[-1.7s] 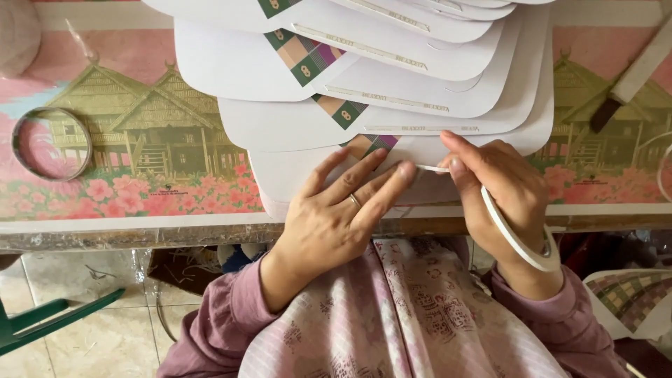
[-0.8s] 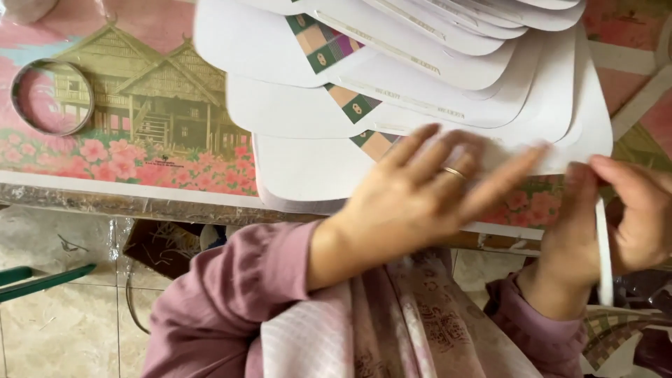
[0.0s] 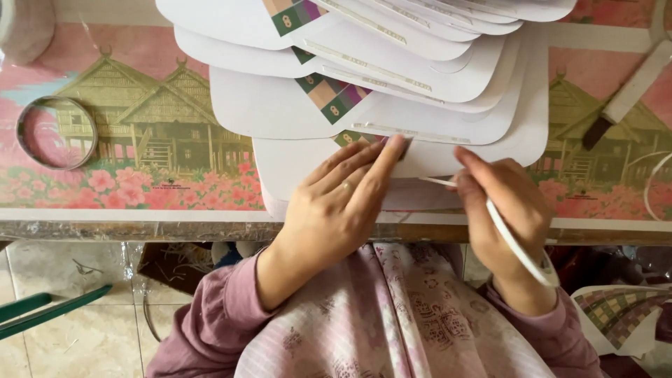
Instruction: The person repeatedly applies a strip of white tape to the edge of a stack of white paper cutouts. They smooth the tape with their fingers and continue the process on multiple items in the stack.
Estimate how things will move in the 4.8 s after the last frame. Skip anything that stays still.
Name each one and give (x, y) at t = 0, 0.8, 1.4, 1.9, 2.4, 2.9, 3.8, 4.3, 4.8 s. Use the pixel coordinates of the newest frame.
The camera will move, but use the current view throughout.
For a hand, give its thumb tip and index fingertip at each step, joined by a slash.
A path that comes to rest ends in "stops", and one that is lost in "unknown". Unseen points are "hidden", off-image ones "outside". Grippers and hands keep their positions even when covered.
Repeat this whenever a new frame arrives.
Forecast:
white tape roll: (521, 244) (554, 243) (534, 236) (493, 236) (545, 231) (517, 222) (493, 259) (483, 232) (548, 233)
white paper cutout: (368, 113) (368, 113) (368, 113) (368, 113) (368, 113) (300, 55) (310, 42) stops
white paper cutout: (399, 163) (388, 177) (356, 129) (369, 133) (369, 133) (318, 96) (331, 93) stops
white paper cutout: hidden hidden (390, 172) (390, 172) (390, 172) (342, 132) (351, 126) (364, 131) (364, 131)
white paper cutout: hidden hidden hidden hidden hidden hidden (376, 167) (391, 169) (391, 169)
left hand: (380, 174)/(399, 142) (482, 207)/(513, 175) (462, 201)/(453, 144) (350, 202)/(372, 172) (394, 199)/(419, 173) (387, 129)/(432, 101) (437, 176)/(465, 152) (358, 198)/(376, 172) (358, 197)/(398, 173)
right hand: (465, 173)/(463, 152) (497, 177)/(496, 169) (492, 170)/(500, 172) (435, 177)/(436, 179) (496, 169)/(508, 169) (459, 159)/(473, 149) (455, 195)/(470, 200) (428, 176)/(429, 182) (499, 169)/(510, 171)

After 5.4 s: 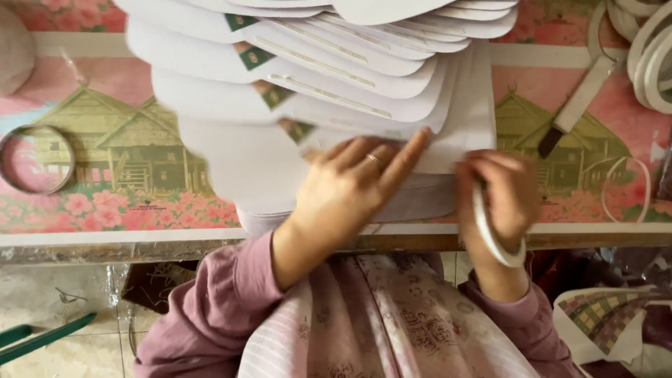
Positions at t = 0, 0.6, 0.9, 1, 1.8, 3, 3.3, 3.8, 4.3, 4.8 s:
white tape roll: (499, 225) (483, 237) (451, 224) (478, 227) (494, 213) (525, 224) (510, 219) (494, 216) (479, 236) (521, 224)
white paper cutout: (299, 94) (319, 97) (319, 97) (319, 97) (297, 89) hidden hidden hidden hidden hidden
white paper cutout: (331, 142) (346, 133) (345, 134) (345, 134) (321, 121) hidden hidden hidden hidden hidden
white paper cutout: hidden (371, 171) (371, 171) (371, 171) (341, 152) (300, 98) stops
white paper cutout: hidden hidden hidden hidden hidden (373, 173) (359, 175) (334, 137) (333, 134) (301, 94)
left hand: (384, 156)/(423, 129) (391, 188)/(401, 148) (352, 201)/(383, 174) (347, 193)/(377, 167) (379, 141)/(423, 118) (341, 193)/(371, 173) (443, 195)/(468, 167) (388, 162)/(419, 133) (335, 178)/(367, 141) (325, 198)/(366, 170)
right hand: (463, 157)/(468, 162) (426, 186)/(430, 185) (396, 174)/(399, 180) (416, 173)/(428, 154) (452, 155)/(464, 148) (473, 169)/(488, 168) (467, 163)/(477, 171) (447, 172)/(454, 138) (423, 184)/(424, 187) (473, 161)/(485, 163)

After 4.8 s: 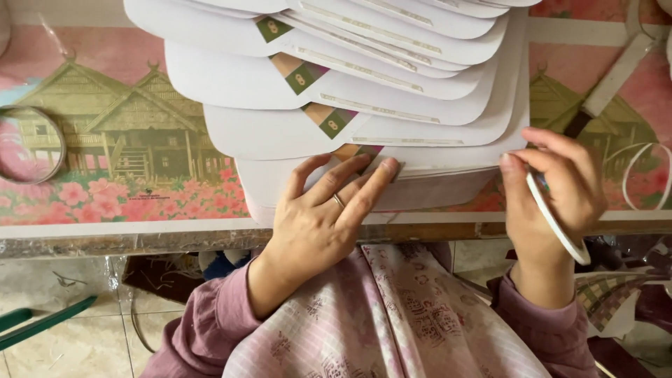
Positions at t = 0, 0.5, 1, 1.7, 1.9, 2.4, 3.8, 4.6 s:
white tape roll: (558, 218) (574, 219) (491, 244) (539, 229) (537, 219) (538, 224) (536, 220) (515, 237)
white paper cutout: (383, 163) (387, 168) (348, 120) (362, 120) (362, 120) (337, 118) hidden hidden
white paper cutout: hidden hidden (378, 164) (378, 164) (378, 164) (376, 154) (306, 71) (306, 71)
white paper cutout: hidden hidden hidden hidden hidden hidden (374, 170) (340, 117)
left hand: (345, 191)/(392, 161) (452, 153)/(508, 142) (432, 171)/(462, 132) (357, 185)/(388, 162) (367, 192)/(394, 167) (407, 149)/(446, 125) (379, 204)/(410, 178) (433, 188)/(437, 133)
right hand: (506, 149)/(519, 151) (534, 151)/(552, 149) (443, 182)/(448, 178) (492, 159)/(495, 149) (490, 149)/(495, 145) (509, 141)/(524, 149) (481, 158)/(483, 151) (469, 169)/(469, 142)

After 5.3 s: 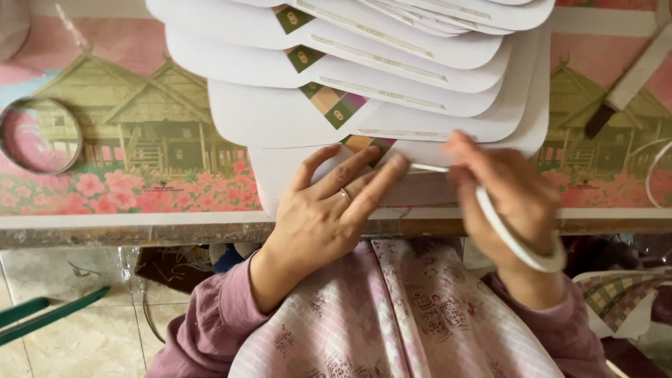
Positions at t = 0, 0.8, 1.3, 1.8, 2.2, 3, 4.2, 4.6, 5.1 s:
white tape roll: (521, 229) (540, 232) (513, 269) (507, 232) (563, 226) (539, 238) (580, 244) (540, 239) (517, 238)
white paper cutout: (368, 116) (352, 119) (339, 80) (339, 80) (339, 80) hidden hidden hidden hidden
white paper cutout: (399, 160) (392, 159) (362, 123) (377, 127) (377, 127) (377, 127) (377, 127) hidden hidden
white paper cutout: hidden hidden (397, 168) (397, 168) (397, 168) (352, 125) (356, 131) stops
white paper cutout: hidden hidden hidden hidden hidden (379, 174) (398, 172) (361, 129) (342, 65)
left hand: (364, 188)/(402, 163) (416, 150)/(477, 130) (453, 180)/(485, 148) (378, 198)/(419, 173) (439, 198)/(487, 171) (451, 187)/(446, 141) (510, 201)/(549, 181) (400, 156)/(442, 129) (371, 185)/(393, 156)
right hand: (463, 162)/(464, 139) (524, 156)/(528, 151) (456, 206)/(458, 206) (449, 162)/(439, 142) (513, 161)/(514, 151) (494, 169)/(505, 150) (542, 169)/(541, 155) (494, 164)/(507, 130) (462, 170)/(451, 154)

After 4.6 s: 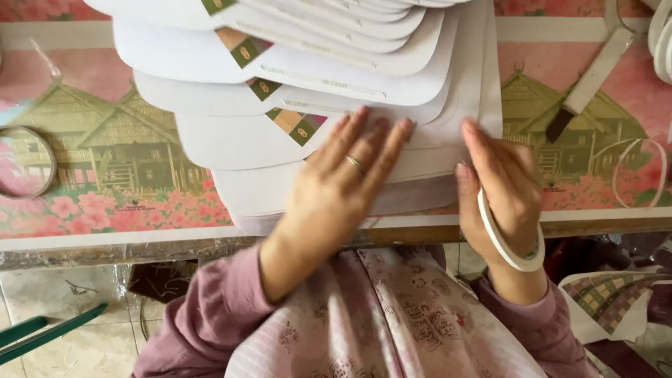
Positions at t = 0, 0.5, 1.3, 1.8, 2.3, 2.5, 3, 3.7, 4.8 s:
white tape roll: (510, 231) (486, 231) (534, 225) (501, 221) (477, 223) (499, 232) (480, 223) (547, 221) (552, 168)
white paper cutout: (331, 131) (304, 70) (304, 70) (304, 70) (304, 70) (304, 70) (304, 70) hidden hidden
white paper cutout: (357, 176) (357, 176) (365, 173) (324, 124) (335, 117) (335, 117) (335, 117) (335, 117) hidden
left hand: (371, 156)/(406, 127) (340, 185)/(359, 156) (471, 195)/(499, 168) (422, 184)/(409, 128) (329, 203)/(351, 172) (351, 195)/(381, 172) (348, 204)/(374, 181) (474, 193)/(500, 162) (327, 155)/(359, 131)
right hand: (464, 160)/(472, 126) (431, 168)/(420, 152) (475, 153)/(485, 149) (460, 157)/(463, 137) (421, 166)/(412, 145) (441, 165)/(442, 146) (420, 164)/(407, 146) (488, 151)/(491, 146) (453, 118)/(451, 114)

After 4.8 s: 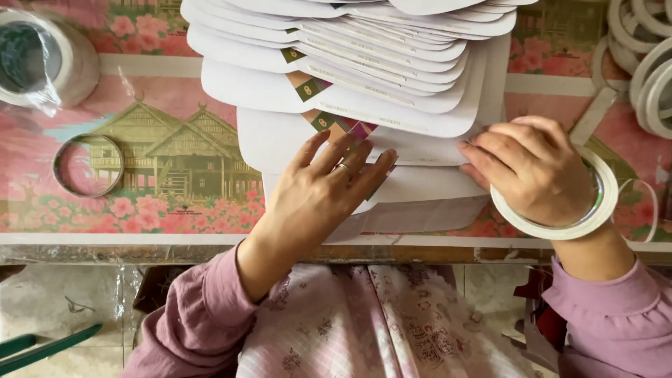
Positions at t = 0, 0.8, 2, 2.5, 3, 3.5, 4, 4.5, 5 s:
white tape roll: (554, 193) (561, 187) (485, 226) (531, 231) (517, 228) (529, 235) (522, 232) (510, 249) (519, 222)
left hand: (360, 172)/(391, 152) (382, 168)/(400, 137) (333, 190)/(356, 164) (355, 197)/(389, 173) (429, 185)/(461, 161) (408, 158)/(448, 146) (396, 160)/(425, 126) (417, 198)/(425, 153) (362, 184)/(386, 152)
right hand: (467, 149)/(466, 145) (482, 143)/(492, 152) (416, 173)/(408, 156) (484, 168)/(486, 161) (463, 156)/(467, 153) (484, 166)/(479, 165) (472, 171)/(469, 147) (454, 185)/(447, 171) (471, 161)/(471, 154)

